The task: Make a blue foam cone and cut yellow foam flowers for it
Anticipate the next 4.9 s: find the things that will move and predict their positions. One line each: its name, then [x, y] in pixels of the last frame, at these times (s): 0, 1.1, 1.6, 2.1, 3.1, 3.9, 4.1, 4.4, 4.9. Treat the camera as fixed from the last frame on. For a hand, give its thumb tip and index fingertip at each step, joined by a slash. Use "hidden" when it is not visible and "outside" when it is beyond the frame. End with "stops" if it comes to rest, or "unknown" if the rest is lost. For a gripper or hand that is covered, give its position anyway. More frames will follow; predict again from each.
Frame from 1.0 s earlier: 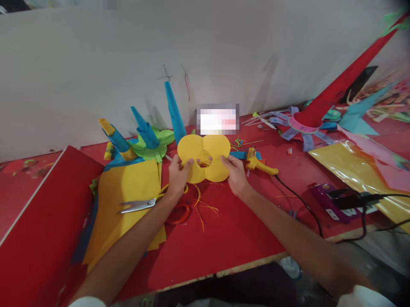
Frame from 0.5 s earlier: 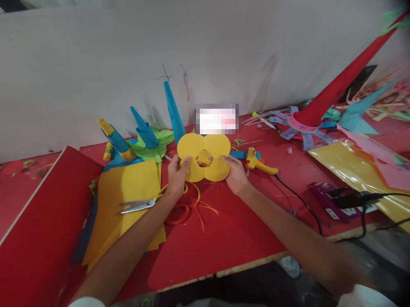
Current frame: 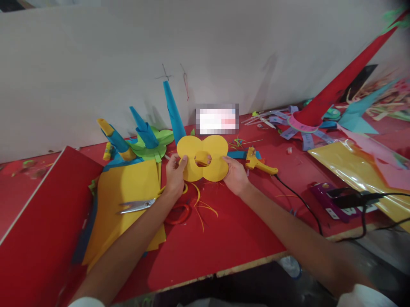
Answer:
yellow foam flower: [202, 159] [206, 162] [212, 152] [209, 107] [208, 172] [208, 179] stops
plain blue foam cone: [174, 116] [174, 116] [167, 109] [180, 122] [209, 151] stops
left hand: [188, 156]/[184, 158] [181, 142]/[169, 137] [187, 126]/[178, 120] unknown
right hand: [222, 157]/[215, 157] [219, 159]/[219, 159] [228, 150]/[227, 148] [237, 109]/[234, 102] [224, 161]/[226, 146] [210, 180]/[209, 163] stops

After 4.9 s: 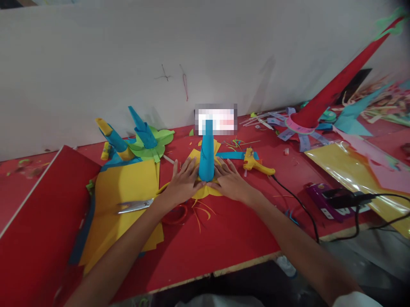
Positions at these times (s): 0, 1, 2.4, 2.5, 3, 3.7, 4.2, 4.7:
yellow foam flower: [206, 182] [206, 181] [209, 177] [209, 177] [209, 177] [208, 178] [164, 151] [187, 160]
plain blue foam cone: [207, 154] [207, 154] [237, 140] [233, 140] [226, 144] [219, 148] [204, 159] [179, 148]
left hand: [205, 182]/[204, 165] [194, 179]/[200, 168] [198, 190]/[199, 186] [195, 179]/[196, 171] [187, 171]/[187, 160] [194, 175]/[198, 168] [151, 148]/[156, 136] [173, 157]/[167, 131]
right hand: [207, 182]/[207, 166] [209, 181]/[208, 166] [221, 162]/[218, 153] [222, 162]/[218, 153] [213, 166]/[215, 158] [211, 167]/[213, 159] [209, 171]/[211, 150] [206, 177]/[211, 150]

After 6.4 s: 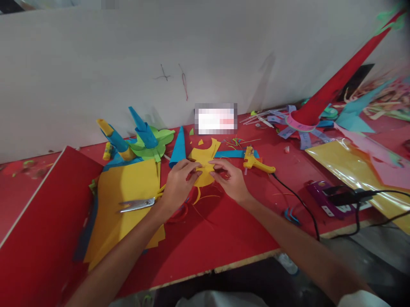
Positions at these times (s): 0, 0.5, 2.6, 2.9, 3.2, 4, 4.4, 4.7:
yellow foam flower: [203, 174] [204, 170] [211, 150] [197, 138] [182, 131] [173, 133] stops
scissors with red and yellow handles: [156, 201] [156, 201] [213, 183] [216, 167] [208, 169] [200, 172] stops
left hand: [199, 170]/[201, 167] [201, 169]/[196, 164] [212, 156]/[207, 139] [204, 146]/[186, 125] [184, 137]/[166, 120] [181, 143]/[167, 120] [182, 143]/[166, 120] [178, 143]/[167, 120]
right hand: [210, 171]/[208, 164] [210, 170]/[212, 169] [196, 182]/[203, 179] [220, 170]/[209, 179] [209, 182]/[204, 185] [205, 188]/[208, 189] stops

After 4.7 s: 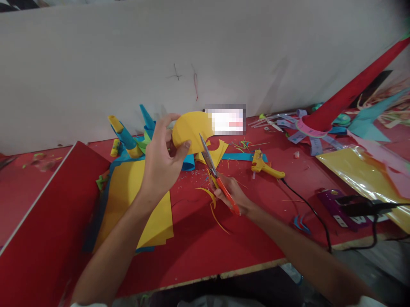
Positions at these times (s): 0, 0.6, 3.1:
yellow foam flower: [192, 132] [194, 133] [198, 139]
left hand: [191, 142]/[181, 118] [197, 144]/[182, 120] [202, 148]/[188, 121]

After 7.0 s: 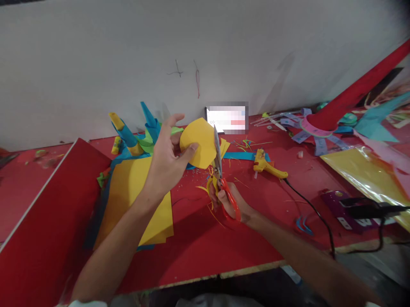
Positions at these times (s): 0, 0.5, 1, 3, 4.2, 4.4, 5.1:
yellow foam flower: [199, 142] [201, 144] [203, 145] [212, 158] [175, 140] [193, 149] [214, 160]
scissors with red and yellow handles: [220, 173] [220, 173] [220, 174] [221, 182] [199, 187] [187, 190] [178, 185]
left hand: [200, 143]/[184, 116] [204, 146]/[189, 121] [208, 146]/[195, 124] [210, 150]/[205, 149] [178, 138]/[175, 103] [193, 144]/[195, 118] [213, 159]/[208, 165]
right hand: [220, 194]/[214, 196] [220, 191]/[215, 199] [219, 191]/[213, 197] [220, 190]/[213, 195] [191, 199]/[195, 189] [187, 198]/[186, 186] [218, 162]/[223, 169]

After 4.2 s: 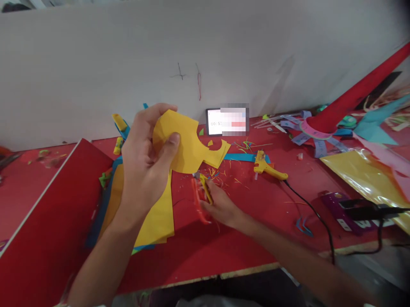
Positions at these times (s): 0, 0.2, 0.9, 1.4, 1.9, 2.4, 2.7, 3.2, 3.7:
yellow foam flower: [179, 142] [196, 151] [215, 161] [213, 162] [214, 162] [217, 162] [219, 159] [222, 159] [218, 158]
scissors with red and yellow handles: [200, 188] [188, 191] [180, 185] stops
left hand: [182, 140]/[180, 106] [196, 146]/[198, 120] [214, 160]/[208, 166] [213, 161]/[201, 169] [215, 164]/[205, 169] [208, 158]/[208, 167] [210, 160]/[208, 160] [212, 162]/[210, 154] [220, 167]/[206, 174]
right hand: [192, 200]/[196, 190] [188, 199]/[187, 186] [219, 163]/[224, 170] [224, 163]/[221, 155] [222, 168]/[222, 166] [225, 161]/[228, 164] [231, 156]/[233, 162] [236, 152]/[238, 159] [231, 156]/[234, 149]

